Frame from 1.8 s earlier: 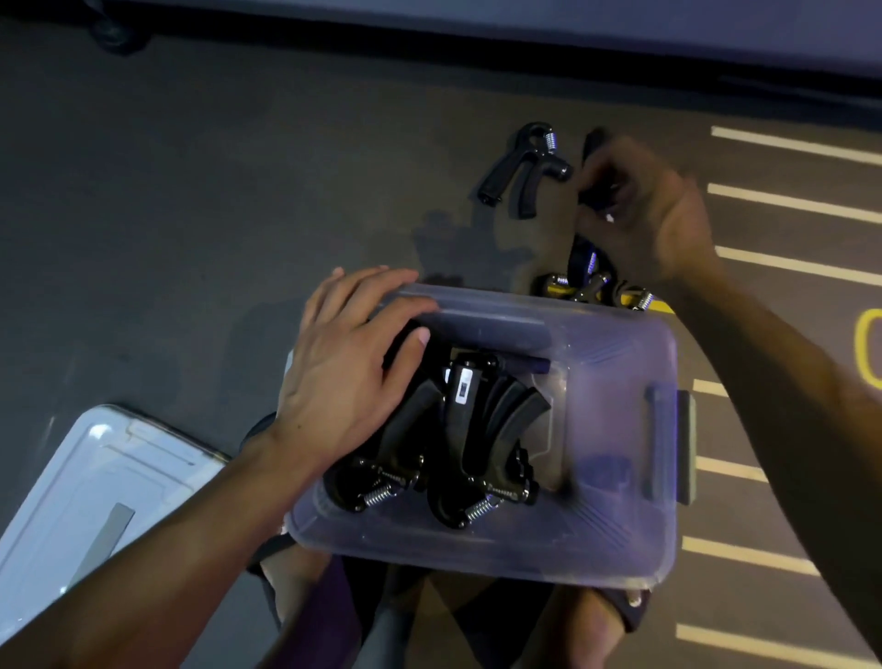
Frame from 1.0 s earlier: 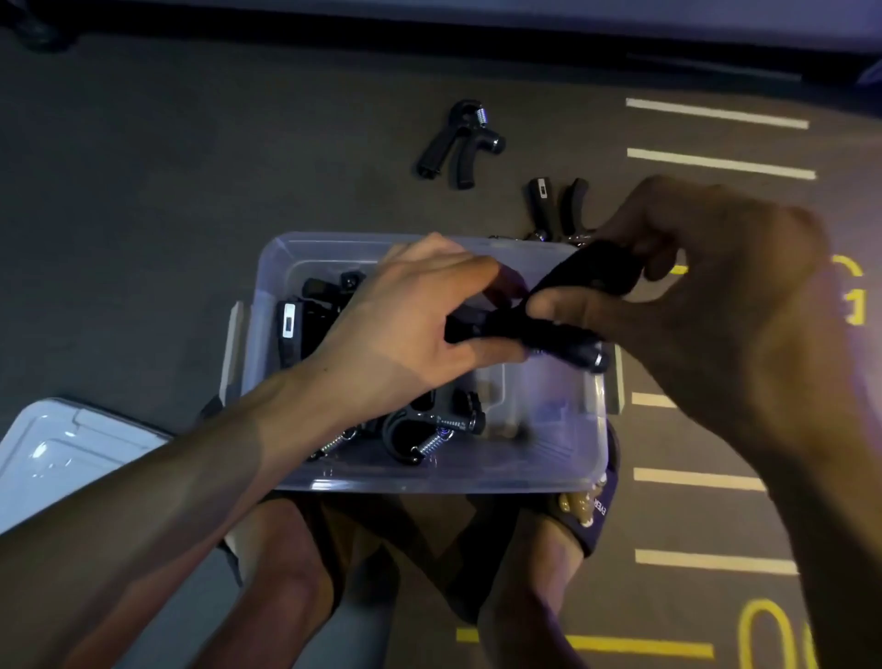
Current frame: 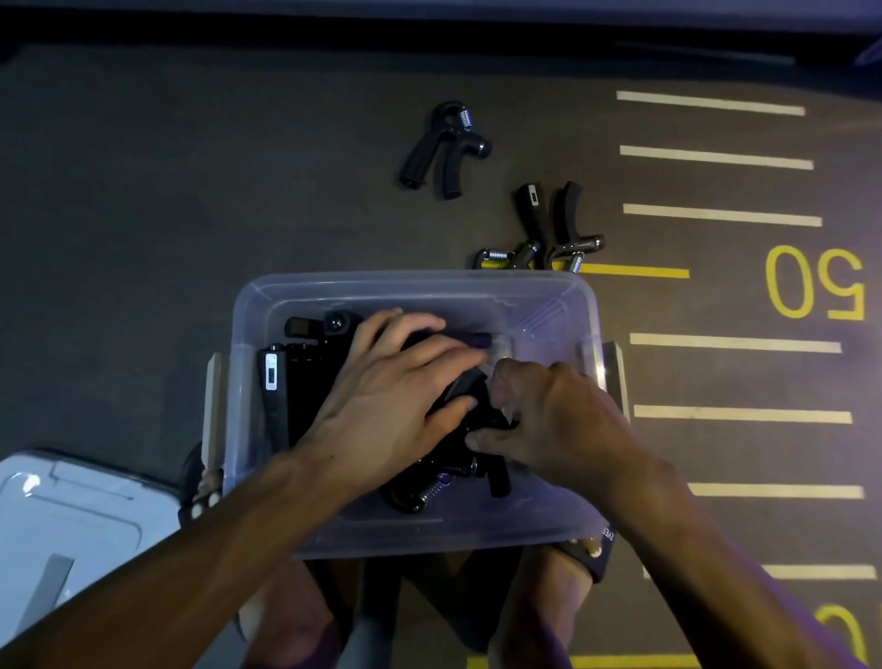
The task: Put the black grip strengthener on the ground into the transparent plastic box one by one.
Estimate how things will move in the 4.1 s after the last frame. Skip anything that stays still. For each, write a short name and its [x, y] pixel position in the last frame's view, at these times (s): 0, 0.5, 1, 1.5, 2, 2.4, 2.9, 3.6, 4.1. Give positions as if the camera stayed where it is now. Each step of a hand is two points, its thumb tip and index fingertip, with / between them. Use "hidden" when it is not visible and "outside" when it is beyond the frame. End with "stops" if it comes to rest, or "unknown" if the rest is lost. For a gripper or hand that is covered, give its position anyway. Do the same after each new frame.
black grip strengthener: [507, 258] [507, 258] [507, 258] [504, 266] [507, 259] [526, 161] [528, 265] [548, 391] [520, 434]
left hand: [469, 398]/[473, 349] [457, 391]/[460, 348] [448, 346]/[467, 327] [438, 327]/[463, 318] [442, 324]/[466, 315] [441, 304]/[450, 284] [493, 343]/[471, 282] [513, 377]/[511, 347] [502, 461]/[485, 414]
right hand: [463, 435]/[488, 393] [468, 425]/[493, 392] [515, 246]/[512, 271] [514, 275]/[510, 245] [519, 272]/[513, 240] [551, 167]/[572, 120] [559, 248]/[583, 248] [556, 387]/[538, 358] [518, 429]/[505, 408]

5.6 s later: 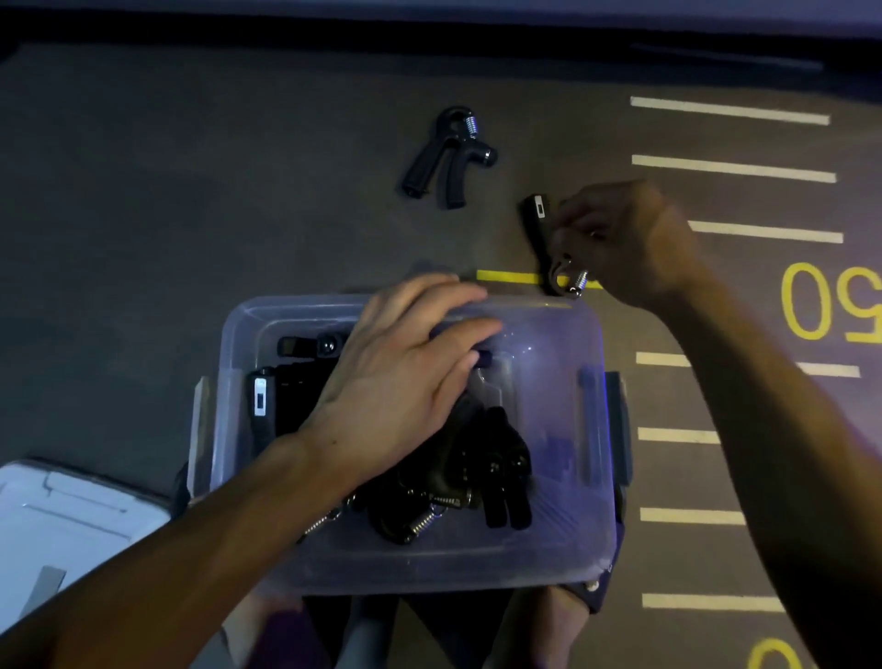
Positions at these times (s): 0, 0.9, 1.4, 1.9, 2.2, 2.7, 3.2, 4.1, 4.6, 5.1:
black grip strengthener: [555, 248] [556, 249] [606, 219] [573, 470] [555, 492] [544, 477] [543, 484] [543, 460] stops
black grip strengthener: [451, 153] [451, 153] [451, 153] [451, 153] [451, 153] [451, 153] [451, 153] [451, 153] [447, 150] [492, 182]
left hand: [467, 350]/[484, 319] [460, 310]/[482, 291] [502, 427]/[501, 400] [518, 503]/[509, 451] [498, 485]/[507, 444] [503, 488]/[503, 443] [488, 490]/[490, 419] [414, 303]/[411, 274] [418, 301]/[415, 285] [397, 338]/[411, 310]
right hand: [569, 240]/[554, 237] [532, 220]/[555, 191] [612, 184]/[648, 180] [587, 439]/[611, 392] [526, 426]/[547, 407] [538, 432]/[560, 453] [540, 466]/[553, 459] [459, 218]/[454, 192] [447, 205]/[447, 193] [560, 130]/[558, 125]

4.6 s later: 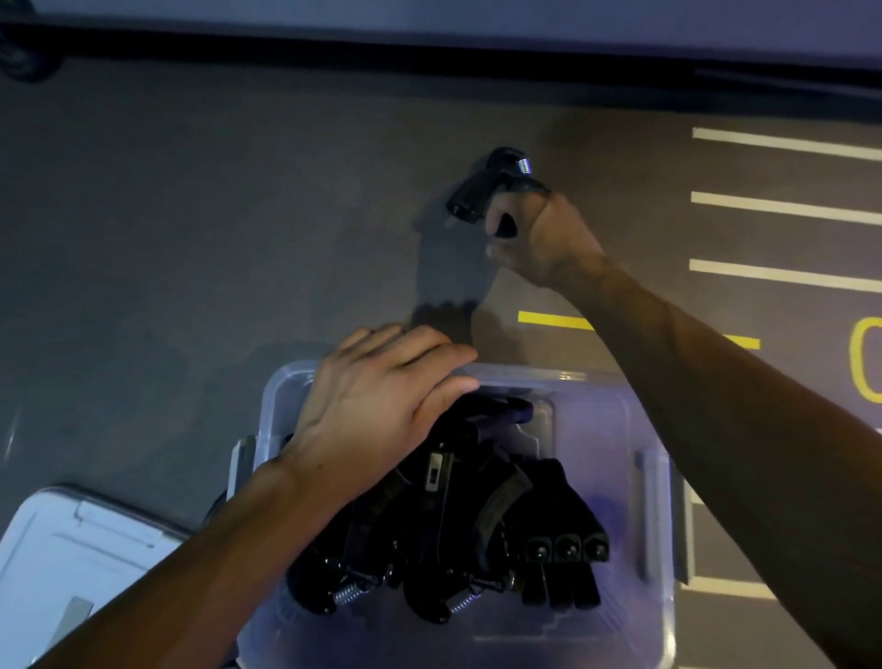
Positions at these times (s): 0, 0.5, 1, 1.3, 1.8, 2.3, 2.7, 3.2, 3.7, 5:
transparent plastic box: [462, 517] [462, 517] [462, 517] [462, 517] [462, 517] [462, 517] [459, 529] [467, 480] [479, 284] [486, 282]
black grip strengthener: [496, 188] [561, 244] [568, 404] [542, 422] [536, 432] [533, 427] [552, 254] stops
left hand: [469, 372]/[463, 348] [447, 416]/[461, 382] [475, 487]/[471, 440] [475, 477]/[467, 424] [470, 478]/[463, 424] [466, 510]/[466, 440] outside/[499, 494] [466, 668]/[496, 471] [486, 431]/[456, 273] [396, 325]/[344, 320]
right hand: [493, 248]/[495, 234] [670, 241]/[663, 228] [657, 480]/[646, 456] [594, 482]/[597, 474] [565, 491]/[585, 496] [573, 480]/[564, 471] [586, 450]/[546, 399] [599, 368]/[552, 345] [578, 225]/[556, 187] [512, 332]/[523, 312]

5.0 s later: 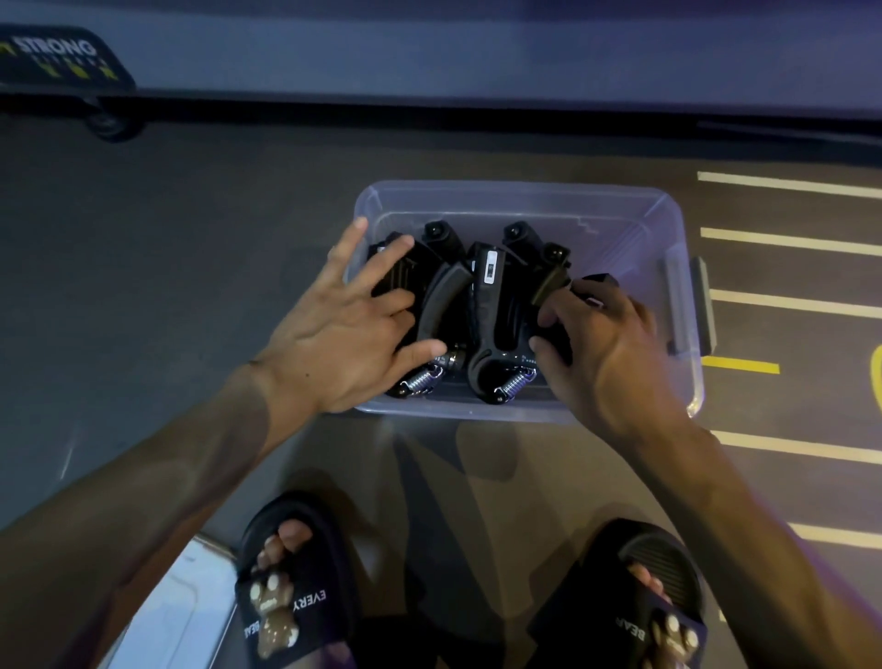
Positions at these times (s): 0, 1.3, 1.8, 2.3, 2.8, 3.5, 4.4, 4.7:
left hand: [440, 340]/[387, 340] [432, 357]/[382, 312] [472, 363]/[459, 341] [474, 357]/[464, 348] [556, 349]/[561, 348] [610, 345]/[589, 335] [611, 361]/[582, 332] [601, 361]/[575, 343]
right hand: [543, 349]/[553, 330] [542, 350]/[550, 330] [549, 353]/[550, 344] [561, 348]/[550, 343] [657, 363]/[634, 322] [624, 356]/[626, 331] [622, 360]/[627, 332] [619, 360]/[626, 336]

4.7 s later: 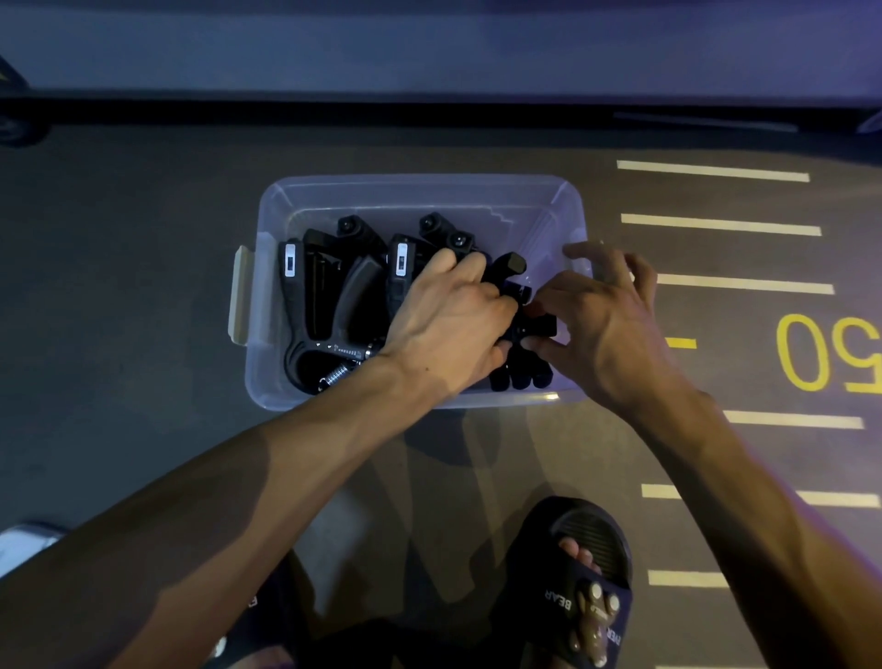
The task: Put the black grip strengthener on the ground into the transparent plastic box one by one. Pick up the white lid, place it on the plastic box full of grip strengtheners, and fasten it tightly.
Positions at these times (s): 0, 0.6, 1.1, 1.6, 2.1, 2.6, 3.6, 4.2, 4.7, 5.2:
white box lid: [21, 545] [21, 545] [21, 545] [21, 545] [21, 545] outside [388, 279] [421, 263] [427, 275] [430, 279]
black grip strengthener: [543, 338] [543, 337] [545, 335] [532, 337] [487, 411] hidden hidden hidden hidden hidden
left hand: [513, 344]/[488, 329] [521, 337]/[498, 318] [524, 339]/[506, 306] [485, 334]/[482, 285] [61, 567]/[53, 547] outside [427, 279]/[447, 241] [414, 278]/[439, 251] [421, 286]/[440, 261] [431, 293]/[445, 261]
right hand: [529, 343]/[536, 319] [530, 342]/[535, 317] [528, 343]/[533, 314] [502, 337]/[508, 310] [181, 606]/[162, 534] [192, 666]/[177, 583] [459, 307]/[474, 245] [445, 297]/[476, 242] [456, 304]/[486, 246] [519, 211]/[539, 184]

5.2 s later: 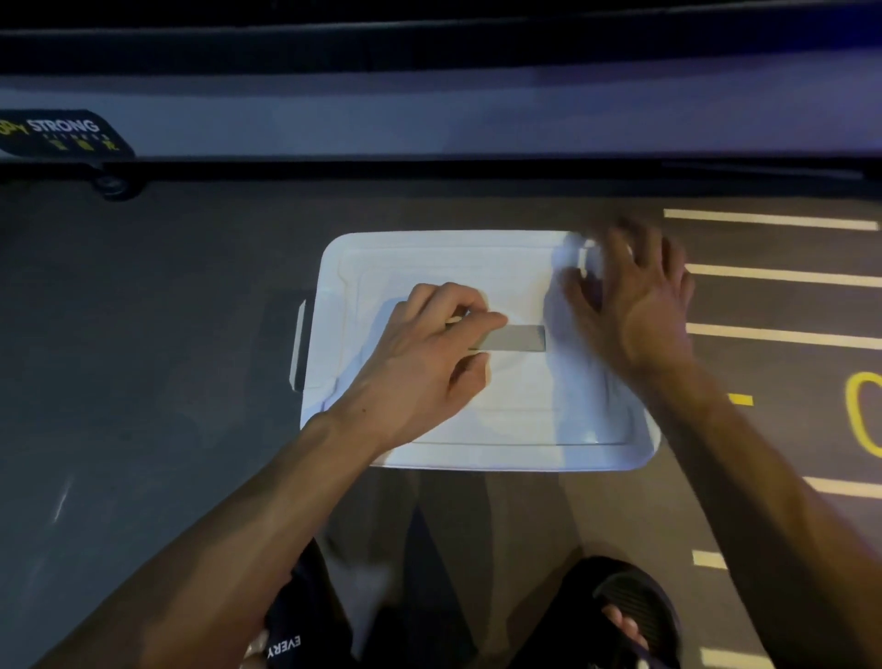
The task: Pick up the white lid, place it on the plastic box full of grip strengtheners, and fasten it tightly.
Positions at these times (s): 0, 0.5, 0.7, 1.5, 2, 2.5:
left hand: [479, 353]/[493, 322] [426, 259]/[409, 236] [425, 249]/[410, 237] [364, 312]/[291, 260] [335, 324]/[321, 344] [402, 358]/[379, 291]
right hand: [567, 275]/[587, 247] [579, 243]/[587, 247] [579, 238]/[586, 244] [604, 292]/[609, 328] [608, 317]/[626, 356] [595, 330]/[615, 273]

